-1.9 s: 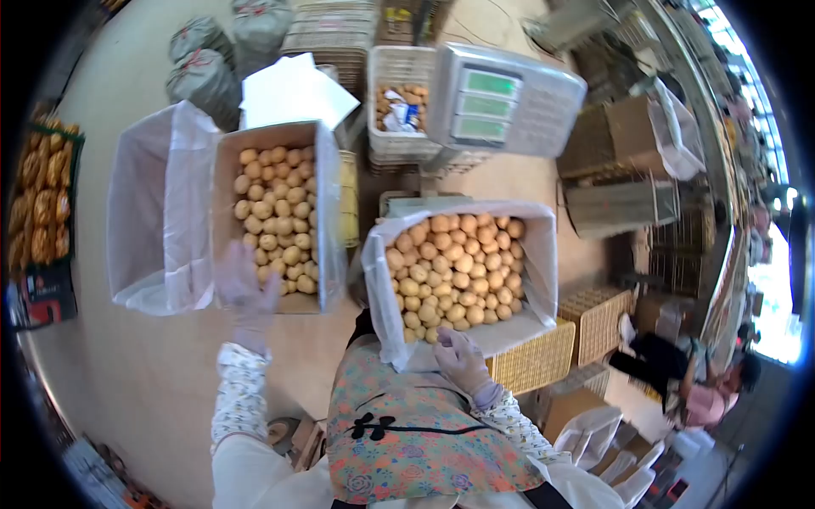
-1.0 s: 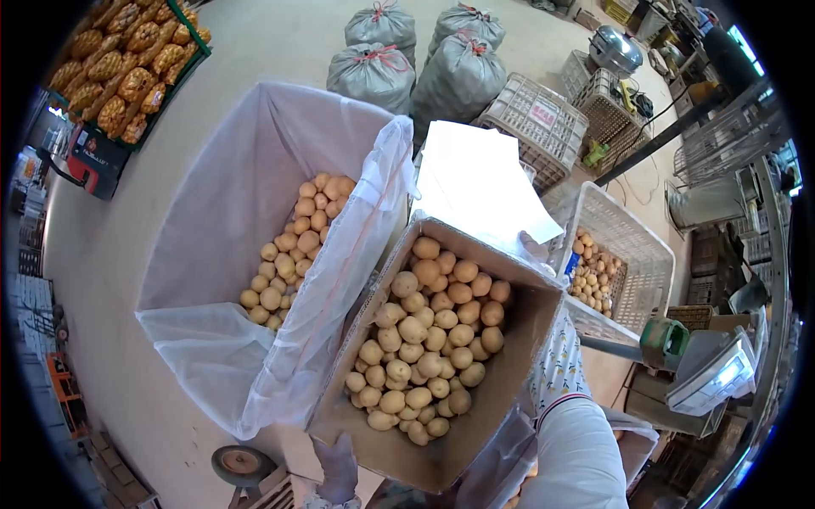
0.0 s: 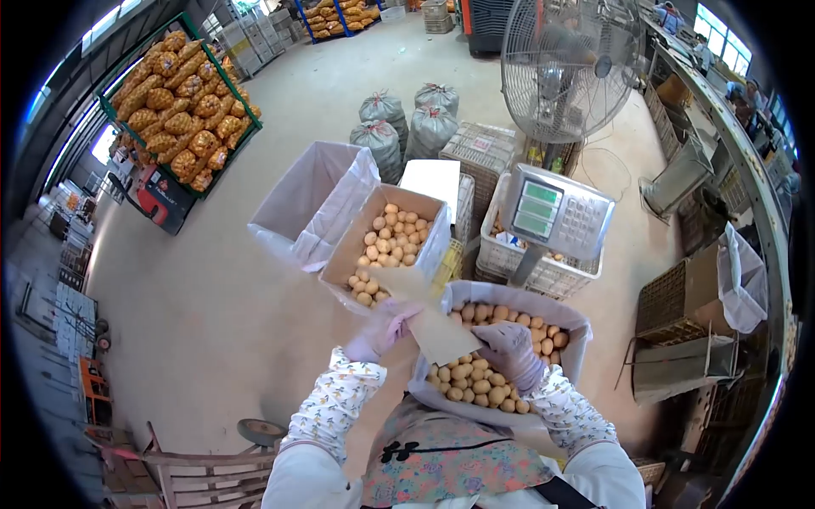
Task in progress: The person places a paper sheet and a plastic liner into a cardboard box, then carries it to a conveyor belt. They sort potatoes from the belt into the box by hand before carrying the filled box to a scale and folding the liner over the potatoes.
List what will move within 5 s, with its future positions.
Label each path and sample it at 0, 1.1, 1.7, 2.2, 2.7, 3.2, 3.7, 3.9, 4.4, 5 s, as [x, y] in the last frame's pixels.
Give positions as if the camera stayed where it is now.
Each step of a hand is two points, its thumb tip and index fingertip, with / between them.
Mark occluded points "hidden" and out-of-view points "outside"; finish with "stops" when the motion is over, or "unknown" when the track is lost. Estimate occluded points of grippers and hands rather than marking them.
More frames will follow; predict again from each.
white paper sheet: [427, 318] [486, 347] [488, 359] [494, 354] stops
white paper sheet: hidden [431, 123] [438, 185] stops
translucent white box liner: [499, 350] [499, 350] [499, 350] [501, 358] [504, 358] [509, 352] [506, 358] [505, 361] [493, 368] [495, 352]
left hand: [416, 309]/[423, 306] [428, 154]/[427, 157] [442, 201]/[436, 195] [459, 287]/[453, 279] [456, 281]/[453, 286] [420, 389]/[413, 385] [506, 384]/[517, 385] [464, 386]/[474, 383] [423, 385]/[416, 380] [477, 395]/[482, 381]
right hand: [481, 347]/[474, 328] [523, 377]/[545, 366] [471, 406]/[494, 402] [463, 356]/[484, 339] [474, 368]/[492, 352] [556, 425]/[568, 403] outside/[693, 502] [677, 450]/[681, 436] [551, 421]/[550, 429] [543, 299]/[544, 295]

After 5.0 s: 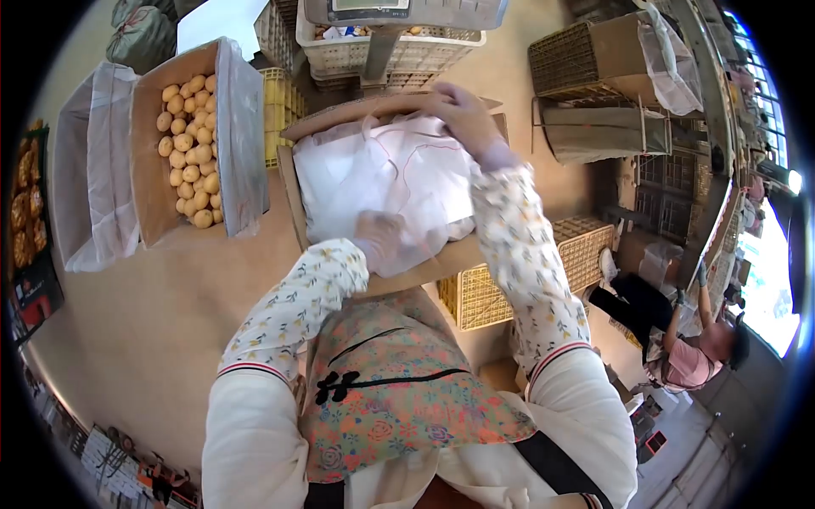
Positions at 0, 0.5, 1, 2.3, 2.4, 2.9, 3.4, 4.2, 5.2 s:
cardboard box of potatoes: [392, 191] [398, 192] [379, 250] [309, 424] [310, 425] [332, 450] hidden hidden hidden
white paper sheet: [386, 185] [389, 185] [376, 241] [310, 422] [312, 423] [335, 449] hidden hidden hidden
translucent white box liner: [388, 193] [390, 188] [371, 252] [309, 426] [312, 426] [335, 449] hidden hidden hidden
empty cardboard box with white liner: hidden hidden hidden hidden hidden hidden outside [543, 474] outside
left hand: [394, 246]/[389, 224] [324, 251]/[306, 249] [342, 319]/[344, 318] [344, 422]/[344, 421] [346, 418]/[347, 416] [395, 422]/[397, 414] [441, 494]/[442, 497] [526, 437]/[524, 432] [560, 496]/[572, 483]
right hand: [430, 103]/[428, 95] [493, 189]/[509, 198] [478, 201]/[497, 192] [303, 372]/[301, 370] [304, 381]/[303, 375] [301, 458]/[302, 451] outside/[451, 506] [535, 461]/[528, 462] outside

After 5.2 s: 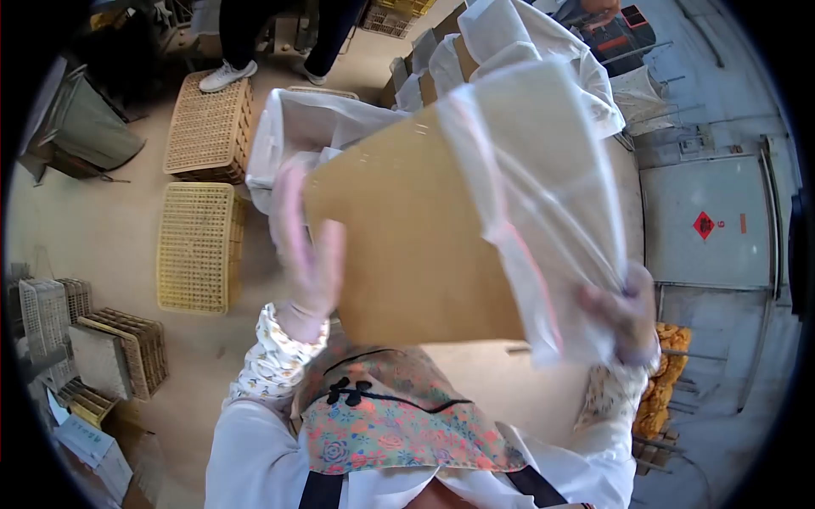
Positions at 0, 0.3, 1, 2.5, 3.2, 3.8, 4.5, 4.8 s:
empty cardboard box with white liner: [465, 223] [320, 307] [292, 167] [234, 22] [341, 121] [331, 113] [357, 82] [333, 29]
thin elastic cord: [516, 255] [349, 258] hidden outside outside hidden hidden hidden
left hand: [339, 224]/[300, 169] [400, 361]/[376, 322] [216, 289]/[202, 267] [477, 121]/outside [251, 20]/[257, 5] [236, 262]/[229, 212] [183, 260]/[184, 227] [248, 58]/[273, 84]
right hand: [588, 290]/[574, 275] [498, 364]/[503, 351] [408, 279]/[415, 252] [527, 6]/[484, 47] [442, 21]/[432, 4] [428, 244]/[439, 195] [487, 3]/outside outside

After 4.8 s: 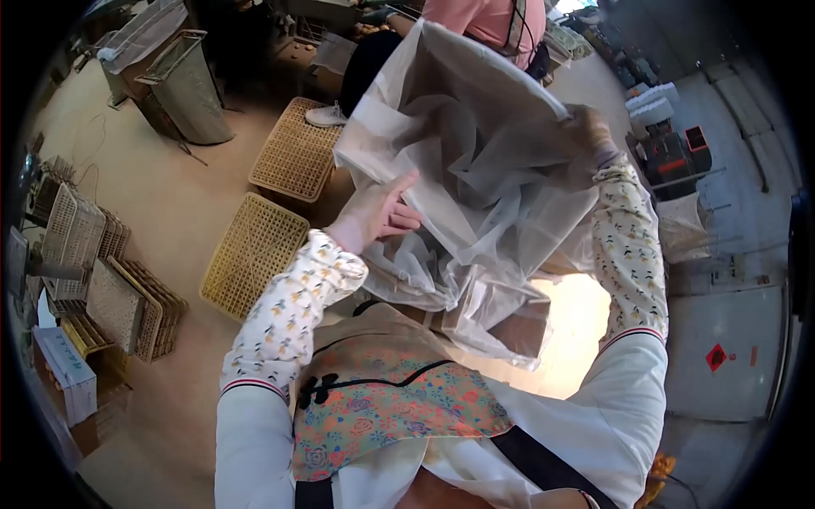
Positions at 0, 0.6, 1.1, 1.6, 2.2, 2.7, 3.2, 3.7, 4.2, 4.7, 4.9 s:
empty cardboard box with white liner: [465, 153] [408, 233] [398, 243] [404, 234] stops
left hand: [409, 174]/[413, 194] [428, 188]/[428, 194] [248, 447]/[254, 450] [148, 408]/[158, 416] [88, 265]/[89, 269] [94, 207]/[95, 211] [125, 125]/[125, 129] outside outside outside outside
right hand: [557, 119]/[559, 109] [427, 194]/[433, 175] [373, 214]/[384, 194] [232, 294]/[240, 290] [206, 272]/[214, 276] [171, 159]/[176, 165] [178, 174]/[180, 183] [227, 88]/[233, 93] outside outside outside

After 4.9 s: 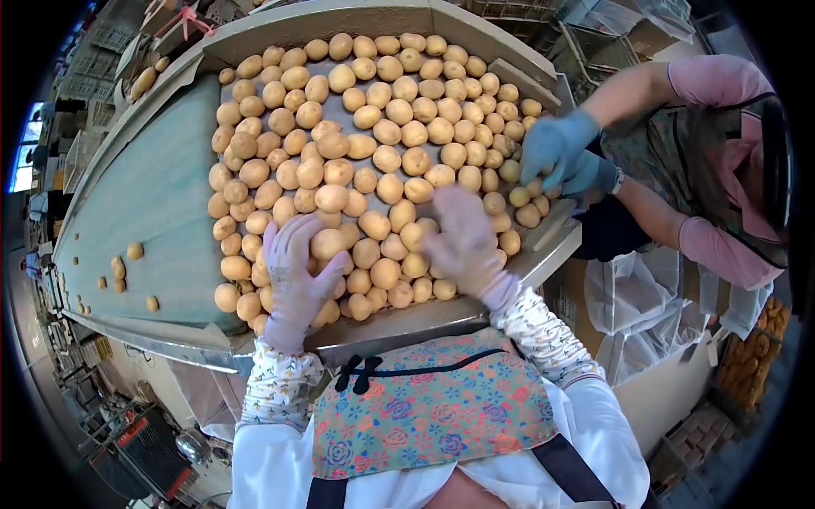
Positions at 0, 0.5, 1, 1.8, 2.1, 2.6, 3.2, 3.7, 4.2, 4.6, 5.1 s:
potato: hidden hidden [384, 246] [370, 265] [343, 266] hidden hidden hidden hidden hidden hidden
left hand: [341, 256]/[320, 222] [304, 249]/[294, 220] [408, 259]/[381, 221] [349, 257]/[348, 238] [331, 259]/[339, 238] [363, 284]/[341, 233] [306, 221]/[296, 187] [282, 153]/[282, 139] [257, 169]/[269, 145] [285, 166]/[300, 157] [280, 259]/[306, 258]
right hand: [423, 241]/[428, 200] [412, 170]/[429, 156] [387, 266]/[375, 221] [373, 287]/[357, 235] [344, 282]/[316, 243] [392, 83]/[398, 19] [399, 208]/[397, 175] [333, 169]/[317, 141] [311, 109]/[313, 93] [346, 114]/[339, 100] [352, 195]/[336, 179]

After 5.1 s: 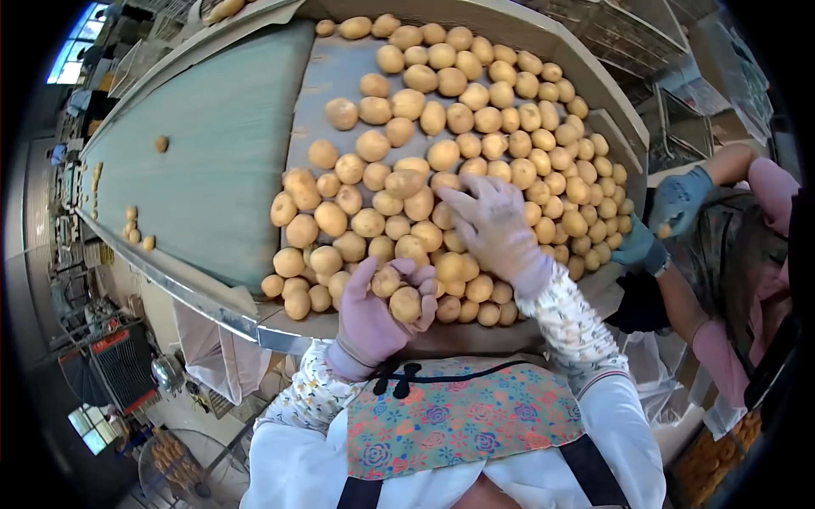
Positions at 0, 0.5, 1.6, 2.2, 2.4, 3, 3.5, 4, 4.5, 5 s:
potato: [405, 304] [381, 318] [300, 387] hidden hidden hidden hidden hidden hidden hidden
potato: [386, 281] [363, 292] [288, 396] hidden hidden hidden hidden hidden hidden hidden
potato: hidden [381, 271] [272, 380] hidden hidden hidden hidden hidden hidden hidden
left hand: [369, 257]/[401, 267] [354, 271]/[392, 251] [250, 392]/[261, 357] [240, 337]/[203, 326] [263, 310]/[226, 292] [362, 305]/[311, 262] [358, 276]/[345, 239] [333, 296]/[310, 267] [331, 291]/[296, 262] [359, 313]/[363, 274]
right hand: [457, 215]/[447, 193] [391, 271]/[371, 244] [406, 288]/[393, 260] [344, 276]/[327, 257] [332, 249]/[336, 244] [484, 135]/[493, 85] [398, 139]/[393, 112] outside [479, 227]/[484, 194] [378, 231]/[367, 195]

